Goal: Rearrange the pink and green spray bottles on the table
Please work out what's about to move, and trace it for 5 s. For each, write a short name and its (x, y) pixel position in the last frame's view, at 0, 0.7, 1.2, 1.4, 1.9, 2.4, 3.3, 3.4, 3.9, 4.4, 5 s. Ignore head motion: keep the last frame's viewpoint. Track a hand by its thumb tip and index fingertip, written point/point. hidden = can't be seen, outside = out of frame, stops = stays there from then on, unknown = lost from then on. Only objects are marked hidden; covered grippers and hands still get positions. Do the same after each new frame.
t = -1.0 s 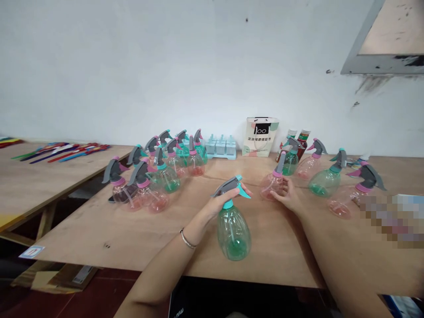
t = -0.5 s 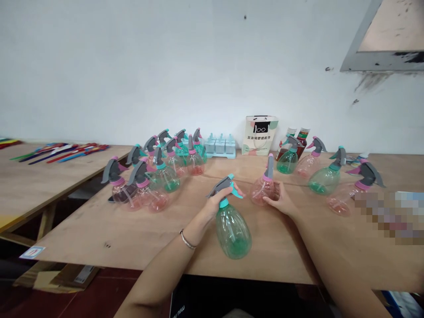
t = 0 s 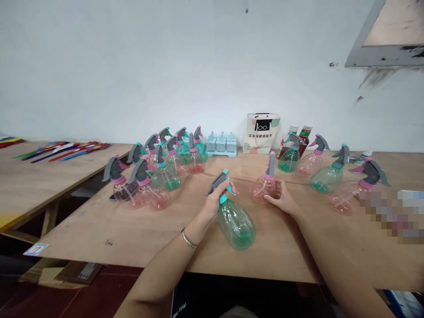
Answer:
green spray bottle: (235, 218) (223, 203) (189, 188) (187, 180) (189, 171) stops
pink spray bottle: (266, 186) (266, 186) (265, 186) (265, 185) (264, 186) (249, 196) (226, 208) (225, 208) (231, 215) (234, 217) (232, 218)
green spray bottle: (290, 157) (290, 157) (290, 157) (290, 157) (290, 157) (290, 157) (288, 158) (288, 159) (273, 192) stops
left hand: (230, 180)/(232, 186) (224, 175)/(225, 175) (193, 165)/(191, 161) (189, 167)/(179, 159) (198, 166)/(178, 157) (250, 202)/(238, 165) (234, 189)/(239, 182) (233, 188)/(239, 183) (233, 185)/(237, 183) (237, 183)/(239, 186) (233, 179)/(237, 192)
right hand: (263, 195)/(270, 182) (263, 195)/(270, 182) (262, 195)/(270, 182) (263, 195)/(270, 182) (262, 195)/(268, 181) (247, 209)/(251, 187) (284, 153)/(300, 149) (283, 156)/(298, 152) (269, 193)/(278, 183) stops

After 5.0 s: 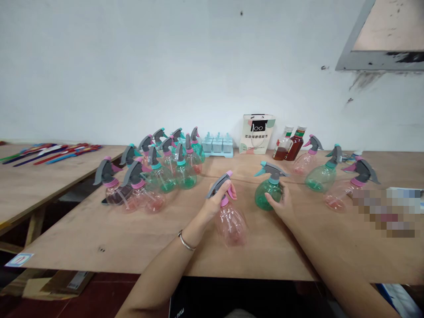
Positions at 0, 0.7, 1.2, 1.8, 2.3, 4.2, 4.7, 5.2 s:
pink spray bottle: (231, 220) (233, 216) (216, 199) (187, 194) (183, 194) (175, 193) stops
green spray bottle: (269, 192) (269, 192) (270, 192) (269, 192) (269, 192) (236, 209) (241, 212) (240, 225)
pink spray bottle: (344, 192) (344, 192) (344, 192) (344, 192) (344, 192) (345, 191) (305, 190) (300, 191)
left hand: (230, 181)/(234, 193) (233, 184)/(236, 187) (225, 178)/(223, 178) (192, 168)/(183, 162) (174, 165)/(170, 168) (246, 185)/(247, 179) (237, 177)/(236, 182) (242, 183)/(249, 190)
right hand: (264, 193)/(274, 182) (265, 193)/(274, 182) (264, 193)/(274, 182) (265, 193)/(274, 182) (264, 193)/(273, 182) (335, 182)/(363, 181) (303, 181)/(305, 180) (299, 182)/(299, 179)

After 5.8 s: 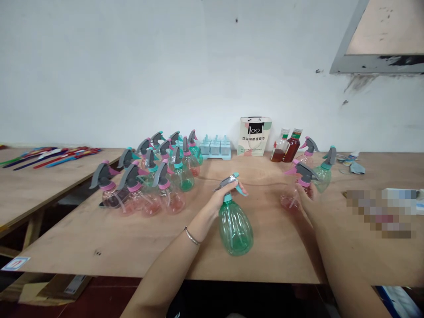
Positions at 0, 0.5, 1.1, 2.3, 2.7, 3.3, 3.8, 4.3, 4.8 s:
green spray bottle: (235, 223) (231, 220) (220, 192) (211, 149) stops
pink spray bottle: (297, 193) (296, 191) (296, 192) (276, 195) (248, 200) (228, 203) (228, 208) (227, 206) (230, 210)
green spray bottle: (323, 174) (323, 174) (323, 174) (323, 174) (323, 174) (323, 174) (320, 170) (300, 174) (270, 183)
left hand: (239, 181)/(241, 188) (237, 179)/(238, 187) (227, 177)/(219, 166) (222, 157)/(212, 148) (260, 193)/(235, 163) (239, 189)/(230, 171) (234, 189)/(230, 180) (232, 185)/(231, 181) (232, 179)/(229, 180)
right hand: (295, 184)/(296, 181) (295, 183)/(296, 181) (295, 183)/(296, 181) (274, 190)/(274, 185) (249, 211)/(255, 186) (246, 217)/(242, 197) (297, 173)/(314, 162) (291, 180)/(309, 177) (264, 193)/(275, 181)

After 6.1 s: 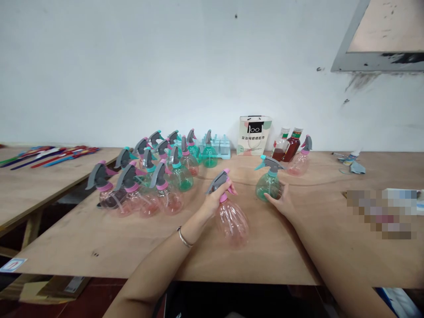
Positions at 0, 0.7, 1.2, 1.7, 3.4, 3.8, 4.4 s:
pink spray bottle: (231, 216) (217, 197) (208, 172) (208, 164) stops
green spray bottle: (269, 185) (269, 184) (268, 185) (265, 186) (223, 201) (222, 192) (234, 205)
pink spray bottle: (300, 160) (300, 160) (300, 160) (300, 160) (290, 166) (281, 172) (261, 185)
left hand: (234, 181)/(232, 190) (227, 174)/(222, 174) (214, 162)/(202, 153) (214, 163)/(203, 156) (238, 180)/(238, 176) (234, 162)/(236, 161) (247, 167)/(249, 173)
right hand: (264, 193)/(275, 181) (263, 193)/(275, 181) (262, 194)/(274, 182) (260, 196)/(270, 182) (283, 168)/(297, 164) unknown

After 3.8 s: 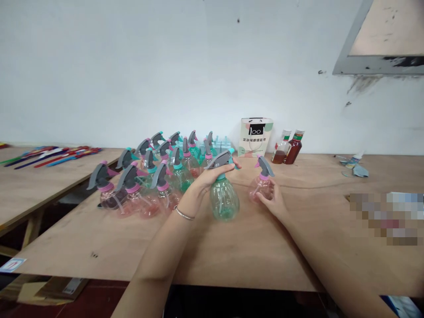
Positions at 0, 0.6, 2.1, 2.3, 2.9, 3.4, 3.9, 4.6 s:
green spray bottle: (223, 193) (234, 207) (242, 205) (229, 200) (202, 180) stops
pink spray bottle: (282, 174) (263, 186) (263, 186) (261, 187) (258, 188) (257, 189) (248, 199) (231, 210)
left hand: (235, 163)/(237, 162) (249, 168)/(250, 175) (253, 164)/(251, 177) (246, 167)/(243, 173) (208, 167)/(197, 158) (228, 177)/(209, 165) (263, 182)/(245, 168) (236, 179)/(234, 183)

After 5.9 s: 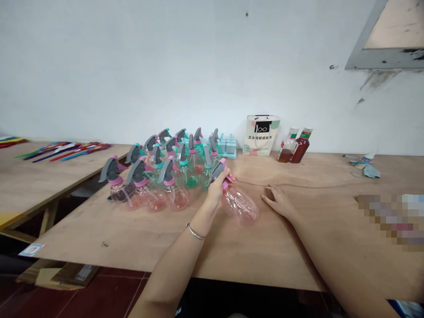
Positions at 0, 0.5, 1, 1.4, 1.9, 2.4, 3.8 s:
green spray bottle: (209, 172) (209, 172) (209, 172) (209, 172) (215, 179) (215, 179) (218, 181)
pink spray bottle: (238, 201) (238, 202) (249, 195) (254, 201) (254, 199) (254, 198) (254, 205)
left hand: (233, 167)/(231, 176) (235, 170)/(234, 180) (264, 195)/(245, 177) (234, 180)/(220, 165) (221, 183)/(207, 170) (222, 184)/(209, 172) (224, 187)/(213, 174)
right hand: (263, 196)/(264, 190) (262, 195)/(263, 189) (251, 200)/(249, 176) (249, 194)/(241, 173) (251, 181)/(250, 178) (254, 171)/(252, 170) (256, 165)/(253, 175)

